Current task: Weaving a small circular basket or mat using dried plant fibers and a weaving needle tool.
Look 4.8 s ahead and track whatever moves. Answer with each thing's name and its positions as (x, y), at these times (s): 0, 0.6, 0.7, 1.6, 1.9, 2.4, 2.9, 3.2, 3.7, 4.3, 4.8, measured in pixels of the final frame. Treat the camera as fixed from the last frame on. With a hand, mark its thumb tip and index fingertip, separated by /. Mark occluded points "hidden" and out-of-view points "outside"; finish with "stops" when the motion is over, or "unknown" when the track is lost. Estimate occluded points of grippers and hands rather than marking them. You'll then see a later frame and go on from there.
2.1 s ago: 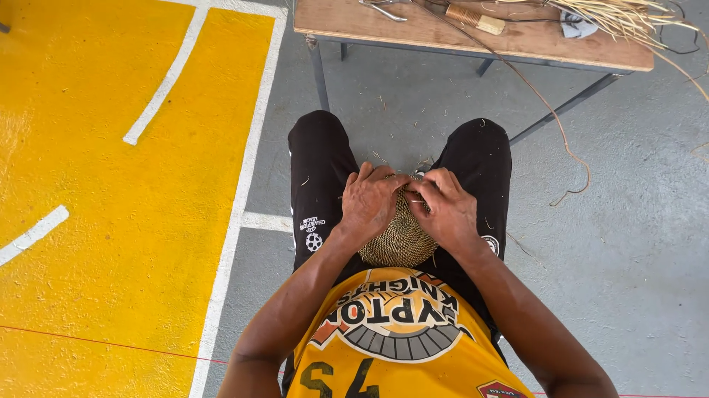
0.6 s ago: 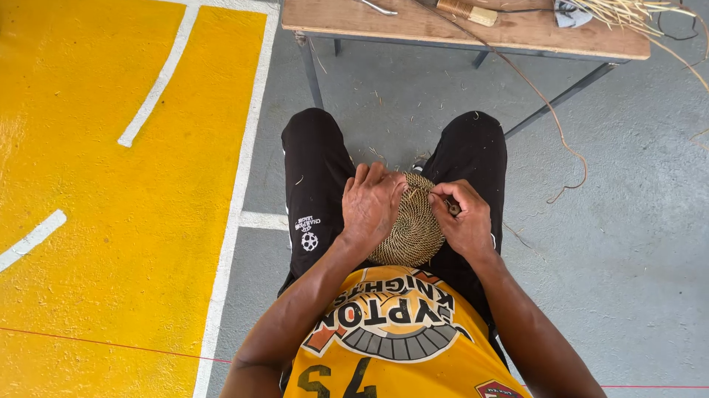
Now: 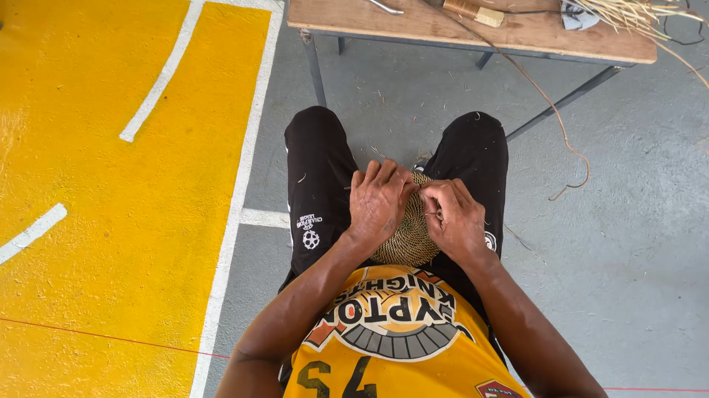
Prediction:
blue-handled weaving awl: (436, 210) (455, 178) (452, 182) (449, 188) (451, 184) (451, 191) (452, 198) (452, 203) (458, 212) stops
left hand: (414, 185)/(405, 182) (417, 189)/(404, 185) (416, 188)/(405, 184) (405, 184)/(404, 182) (405, 184)/(414, 165) (400, 183)/(416, 171) (399, 181)/(406, 165) (404, 185)/(408, 171) (410, 205)/(394, 192) (398, 190)/(394, 187) (410, 191)/(405, 183)
right hand: (427, 197)/(428, 191) (428, 174)/(440, 151) (428, 170)/(427, 163) (429, 178)/(425, 170) (426, 181)/(423, 174) (417, 192)/(419, 183) (412, 227)/(413, 229) (428, 195)/(435, 185) (429, 197)/(438, 198) (427, 196)/(438, 199) (426, 203)/(436, 198)

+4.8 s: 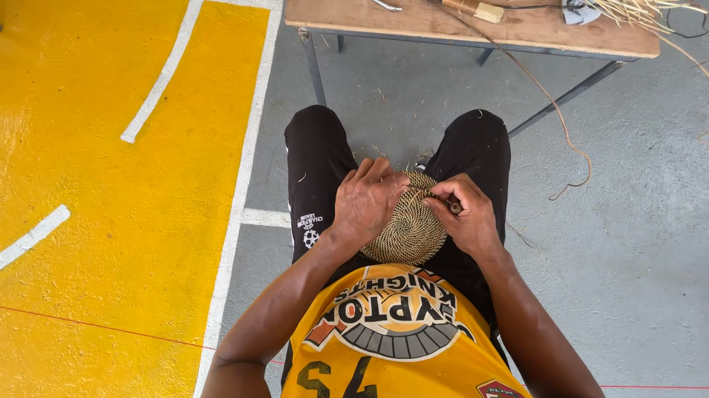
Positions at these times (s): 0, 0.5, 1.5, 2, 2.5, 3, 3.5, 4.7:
blue-handled weaving awl: (455, 207) (442, 201) (459, 195) (460, 195) (462, 194) (452, 191) hidden (432, 195)
left hand: (408, 188)/(403, 180) (412, 188)/(414, 183) (421, 190)/(409, 184) (423, 192)/(409, 183) (412, 188)/(408, 180) stops
right hand: (424, 200)/(435, 195) (428, 191)/(431, 185) (428, 192)/(429, 177) (428, 192)/(427, 178) (430, 190)/(429, 178) (427, 187)/(423, 181) (420, 193)/(422, 189) (426, 192)/(426, 187)

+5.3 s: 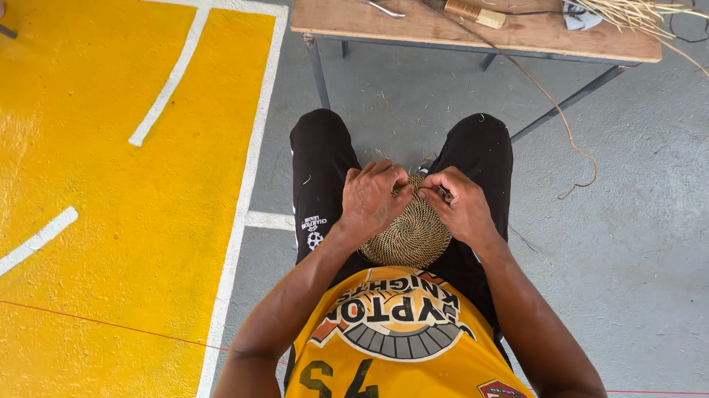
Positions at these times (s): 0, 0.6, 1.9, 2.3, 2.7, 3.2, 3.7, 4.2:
blue-handled weaving awl: (446, 196) (436, 198) (436, 201) (448, 198) (458, 204) (456, 203) (454, 203) (463, 191)
left hand: (407, 188)/(398, 187) (406, 186)/(405, 183) (409, 185)/(411, 183) (419, 178)/(412, 175) (406, 188)/(398, 182) (393, 173)/(393, 168) (393, 194)/(396, 185) (403, 187)/(398, 180)
right hand: (420, 193)/(424, 188) (420, 193)/(427, 190) (422, 193)/(428, 190) (424, 195)/(431, 185) (430, 196)/(436, 179) (431, 196)/(434, 183) (430, 198)/(432, 183) (435, 184)/(434, 174)

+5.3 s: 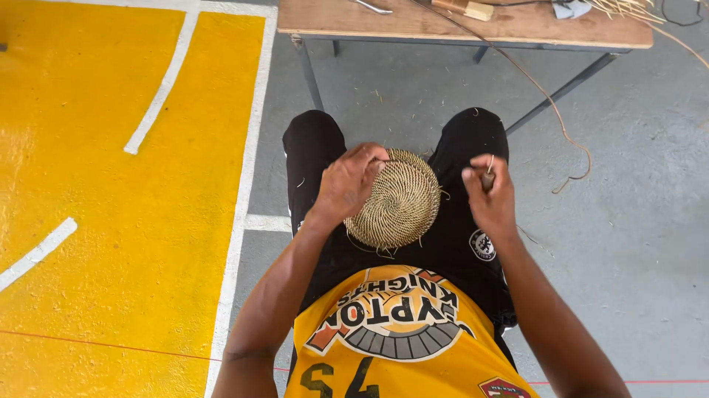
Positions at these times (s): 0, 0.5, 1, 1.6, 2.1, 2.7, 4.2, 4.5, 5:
round woven basket: (394, 200) (404, 225) (408, 229) (410, 232) (406, 232) (398, 232) (403, 235) stops
blue-handled weaving awl: (487, 179) (469, 208) (475, 205) (453, 190) (452, 187) (461, 178) (469, 16) (533, 48) (516, 165)
wooden-handled knife: (459, 7) (459, 7) (459, 7) (459, 7) (459, 7) (459, 7) hidden (495, 23) (513, 139)
left hand: (382, 161)/(382, 155) (403, 196)/(408, 190) (405, 210)/(410, 200) (403, 210)/(421, 199) (400, 202)/(414, 191) (408, 194)/(412, 187) (352, 60)/(352, 60) outside outside
right hand: (465, 173)/(471, 164) (453, 213)/(443, 193) (449, 220)/(432, 207) (446, 214)/(435, 208) (442, 213)/(433, 205) (440, 201)/(433, 193) (455, 33)/(460, 6) (505, 36)/(513, 22) (505, 127)/(509, 127)

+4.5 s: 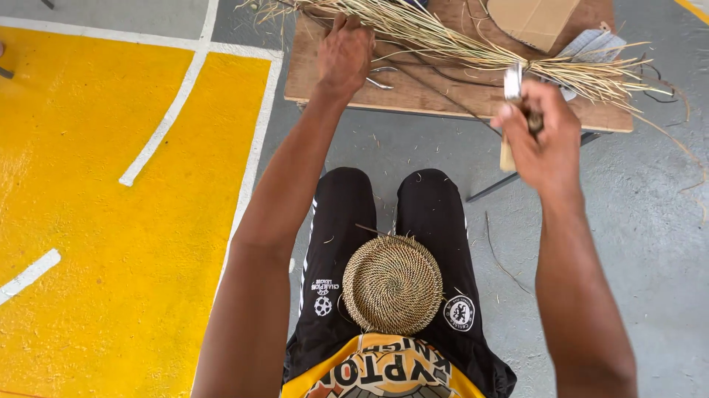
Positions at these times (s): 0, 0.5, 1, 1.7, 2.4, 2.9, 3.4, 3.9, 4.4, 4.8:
blue-handled weaving awl: (533, 119) (516, 223) (428, 138) (495, 96) (484, 168) (463, 228) (465, 263) (468, 274) (475, 265) (469, 272)
wooden-handled knife: (511, 122) (510, 215) (420, 133) (488, 89) (476, 166) (455, 234) (456, 243) (440, 235) (452, 229) (441, 236)
single dried fiber strand: hidden hidden (398, 100) (387, 109) (437, 137) (417, 205) (418, 208) (434, 237) stops
left hand: (370, 41)/(369, 42) (368, 40)/(372, 19) (387, 118)/(378, 112) (315, 145)/(307, 144) (281, 177)/(268, 164) (410, 219)/(412, 225) (411, 224)/(414, 229) (425, 242)/(432, 250) (423, 249)/(429, 256) (426, 250)/(432, 254)
right hand: (507, 107)/(514, 94) (506, 188)/(509, 186) (417, 82)/(414, 94) (505, 50)/(505, 57) (475, 120)/(470, 122) (447, 208)/(440, 207) (450, 222)/(434, 229) (445, 238)/(439, 220) (456, 235)/(449, 219) (447, 241)/(442, 227)

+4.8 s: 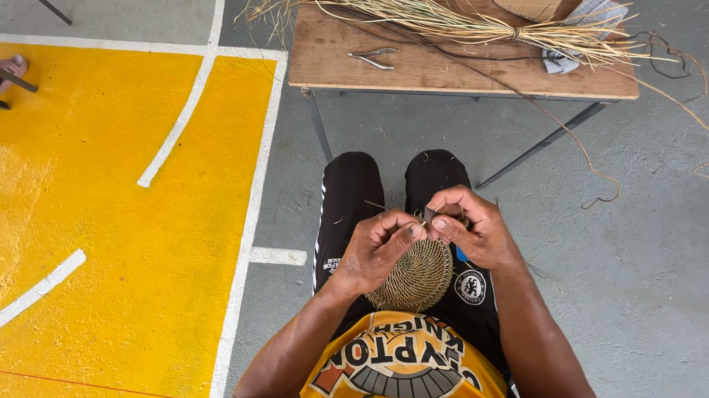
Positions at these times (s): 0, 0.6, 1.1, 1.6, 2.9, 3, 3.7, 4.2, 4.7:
blue-handled weaving awl: (462, 251) (489, 234) (467, 267) (478, 252) (471, 247) (485, 245) (483, 257) (468, 265) (523, 204)
wooden-handled knife: (430, 216) (475, 191) (428, 226) (449, 205) (450, 205) (464, 201) (453, 214) (424, 217) (519, 169)
single dried fiber strand: (425, 223) (421, 218) (427, 222) (430, 219) (432, 219) (429, 221) (418, 207) (433, 209) (353, 189)
left hand: (416, 230)/(424, 235) (407, 232)/(410, 237) (415, 232)/(416, 225) (409, 228)/(413, 235) (416, 226)/(421, 243) (415, 226)/(420, 242) (404, 213)/(412, 227) (415, 222)/(415, 222) (343, 206)/(342, 215)
right hand: (439, 221)/(433, 208) (476, 196)/(465, 194) (437, 221)/(433, 224) (456, 204)/(453, 203) (455, 212)/(449, 201) (467, 209)/(458, 197) (460, 223)/(446, 209) (433, 218)/(425, 215) (521, 141)/(521, 133)

